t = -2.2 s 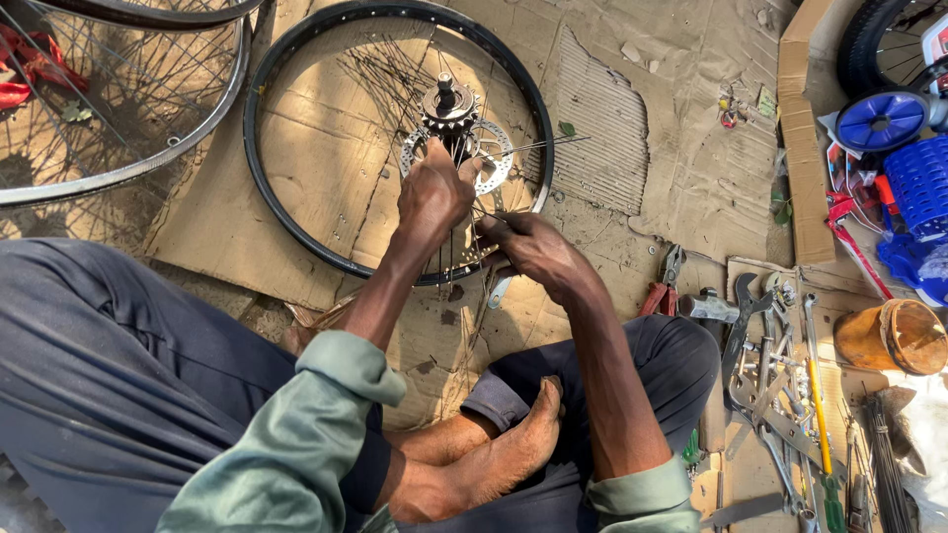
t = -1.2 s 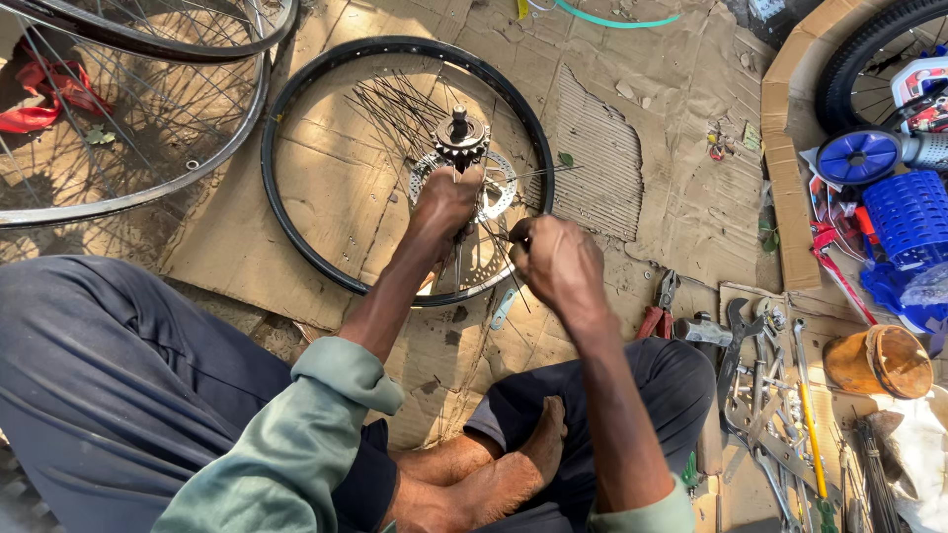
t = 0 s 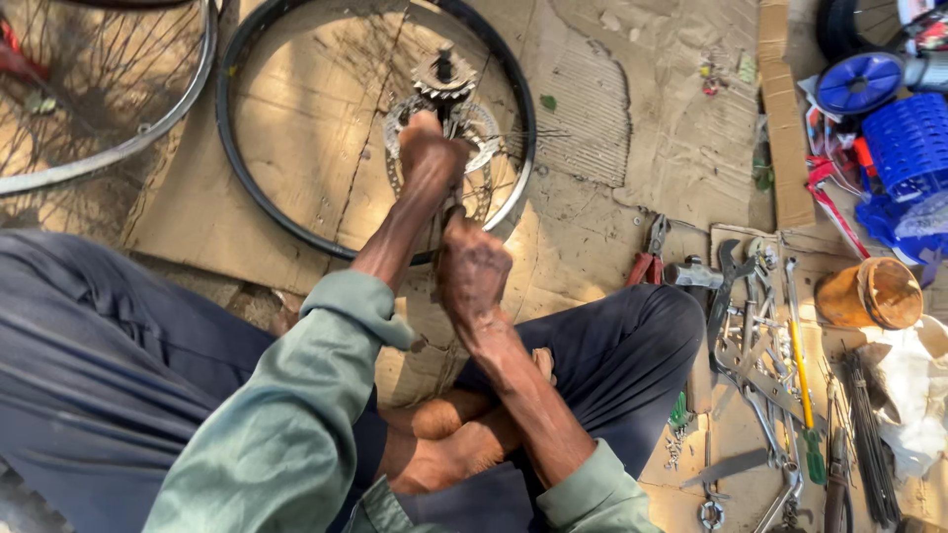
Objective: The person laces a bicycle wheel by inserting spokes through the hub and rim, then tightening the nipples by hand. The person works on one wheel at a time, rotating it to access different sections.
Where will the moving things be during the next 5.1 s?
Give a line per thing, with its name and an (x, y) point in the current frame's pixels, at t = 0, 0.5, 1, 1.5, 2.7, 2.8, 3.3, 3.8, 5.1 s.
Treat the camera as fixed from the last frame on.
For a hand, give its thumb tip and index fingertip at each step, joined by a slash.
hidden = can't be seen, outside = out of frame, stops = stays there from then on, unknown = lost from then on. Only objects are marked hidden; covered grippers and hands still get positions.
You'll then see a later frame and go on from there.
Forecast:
wheel hub with sprocket, brake disc and spokes: (443, 113) (432, 110) (448, 110) (464, 103) (449, 101) (449, 99) (441, 99) (436, 101) (426, 104)
left hand: (462, 147)/(434, 151) (458, 116)/(463, 151) (393, 106)/(402, 108) (410, 77)/(406, 52) (460, 137)/(449, 156) (469, 143)/(455, 158) (461, 139)/(452, 151) (410, 124)/(423, 123) (464, 141)/(464, 141)
right hand: (464, 231)/(459, 231) (506, 171)/(511, 158) (487, 170)/(473, 169) (497, 165)/(488, 174) (470, 179)/(457, 170) (471, 180)/(460, 166) (478, 181)/(468, 160) (483, 187)/(474, 175) (508, 238)/(518, 219)

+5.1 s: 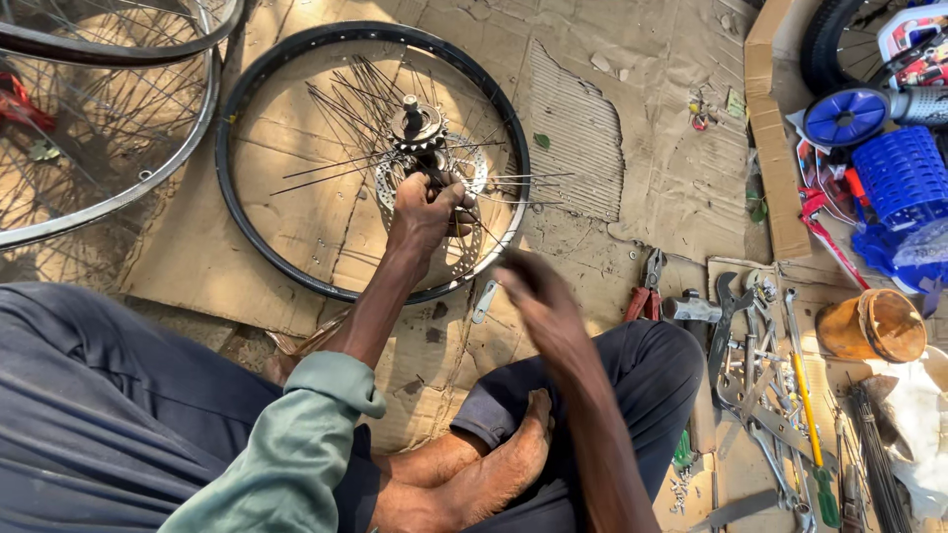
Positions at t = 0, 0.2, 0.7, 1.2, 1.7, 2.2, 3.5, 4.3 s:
left hand: (460, 185)/(460, 184) (460, 184)/(461, 184) (446, 183)/(466, 185) (407, 185)/(397, 173) (364, 167)/(372, 175) (439, 186)/(440, 215) (447, 192)/(444, 189) (489, 219)/(467, 219)
right hand: (503, 277)/(514, 258) (657, 322)/(644, 313) (526, 225)/(470, 241) (485, 220)/(459, 221) (479, 226)/(454, 218) (463, 239)/(454, 225) (551, 180)/(544, 179) (511, 220)/(500, 217)

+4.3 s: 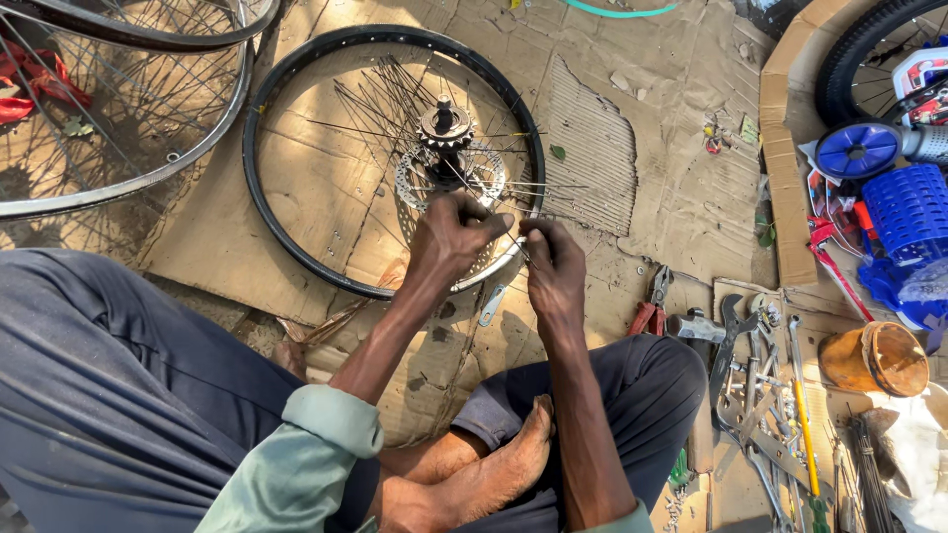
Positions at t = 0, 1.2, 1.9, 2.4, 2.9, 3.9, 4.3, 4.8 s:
left hand: (511, 222)/(488, 221) (423, 168)/(407, 133) (412, 150)/(411, 139) (417, 195)/(413, 198) (441, 195)/(441, 206) (467, 154)/(480, 164) (468, 149)/(472, 158) (460, 159)/(455, 164)
right hand: (533, 225)/(521, 222) (528, 232)/(510, 229) (537, 194)/(502, 199) (536, 204)/(502, 205) (538, 201)/(500, 204) (486, 233)/(477, 220) (564, 214)/(559, 205) (527, 181)/(525, 186)

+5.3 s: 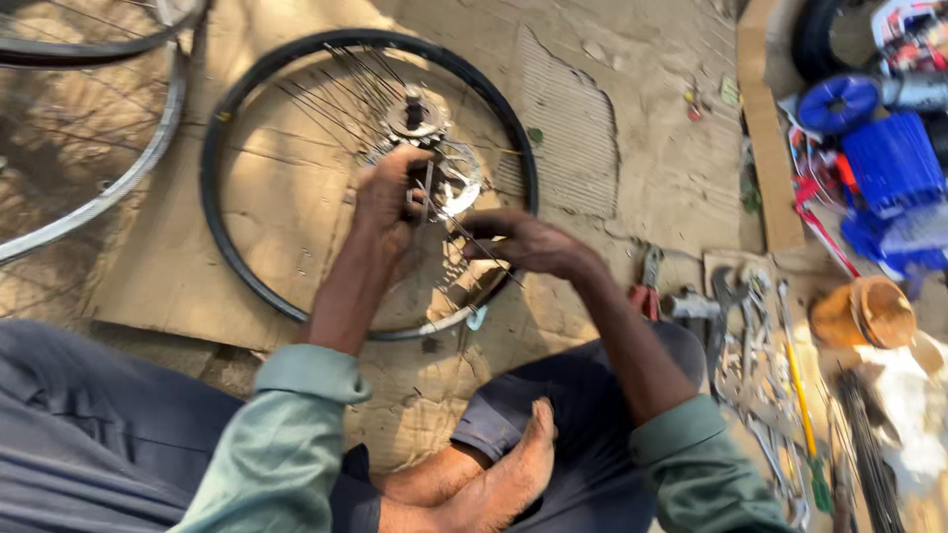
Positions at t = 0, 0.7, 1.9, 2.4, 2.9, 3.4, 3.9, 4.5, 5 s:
wheel hub with sprocket, brake disc and spokes: (421, 148) (425, 147) (419, 153) (411, 154) stops
left hand: (422, 149)/(422, 158) (441, 163)/(451, 176) (422, 171)/(423, 180) (429, 175)/(424, 184) (436, 182)/(426, 181) (441, 188)/(434, 181) (441, 185)/(436, 180) (436, 194)/(440, 189) (427, 198)/(430, 206)
right hand: (461, 249)/(453, 243) (495, 146)/(485, 128) (457, 204)/(452, 206) (446, 210)/(444, 210) (448, 206)/(444, 213) (508, 191)/(508, 196) (457, 184)/(465, 185) (441, 145)/(441, 143) (431, 156)/(439, 135)

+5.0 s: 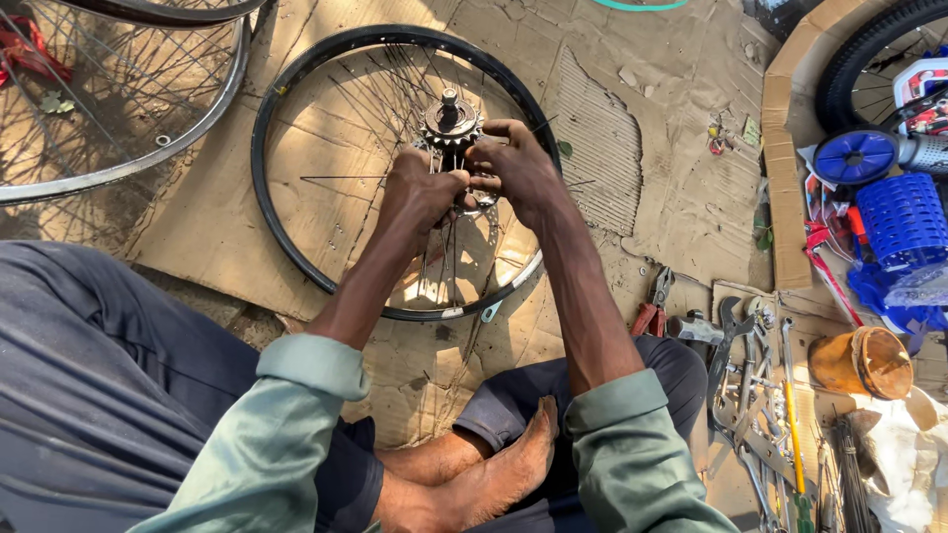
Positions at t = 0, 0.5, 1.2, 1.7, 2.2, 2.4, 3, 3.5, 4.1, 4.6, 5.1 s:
left hand: (462, 190)/(463, 199) (462, 179)/(458, 188) (465, 168)/(464, 170) (445, 172)/(445, 173) (451, 175)/(454, 181) (443, 171)/(439, 173) (438, 184)/(418, 165) (463, 184)/(446, 192) (479, 189)/(463, 200) (464, 182)/(455, 193) (425, 175)/(413, 154)
right hand: (475, 149)/(483, 131) (473, 148)/(469, 153) (479, 170)/(479, 174) (482, 186)/(483, 183) (466, 201)/(463, 199) (469, 198)/(469, 200) (470, 209)/(479, 200) (486, 208)/(483, 210) (470, 220)/(474, 212) stops

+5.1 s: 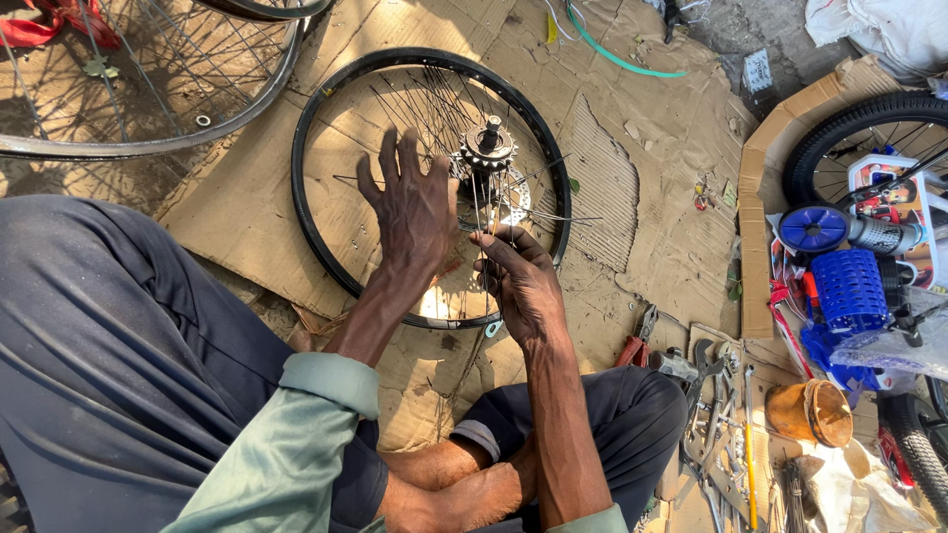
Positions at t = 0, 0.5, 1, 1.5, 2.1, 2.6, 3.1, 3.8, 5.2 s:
black bicycle rim: (431, 188) (431, 188) (431, 188) (431, 188) (431, 188) (431, 188) (433, 186) (472, 189) (434, 204)
left hand: (449, 191)/(440, 170) (467, 207)/(460, 196) (460, 212)/(451, 186) (485, 212)/(473, 206) (463, 183)/(474, 193) (525, 215)/(492, 202) (514, 217)/(506, 206) (543, 228)/(500, 226) (551, 229)/(541, 236)
right hand: (488, 239)/(491, 232) (488, 241)/(490, 233) (493, 240)/(494, 236) (504, 243)/(505, 236) (513, 247)/(510, 244) (536, 233)/(506, 246) (572, 226)/(578, 222) (588, 261)/(603, 248) (658, 225)/(616, 222)

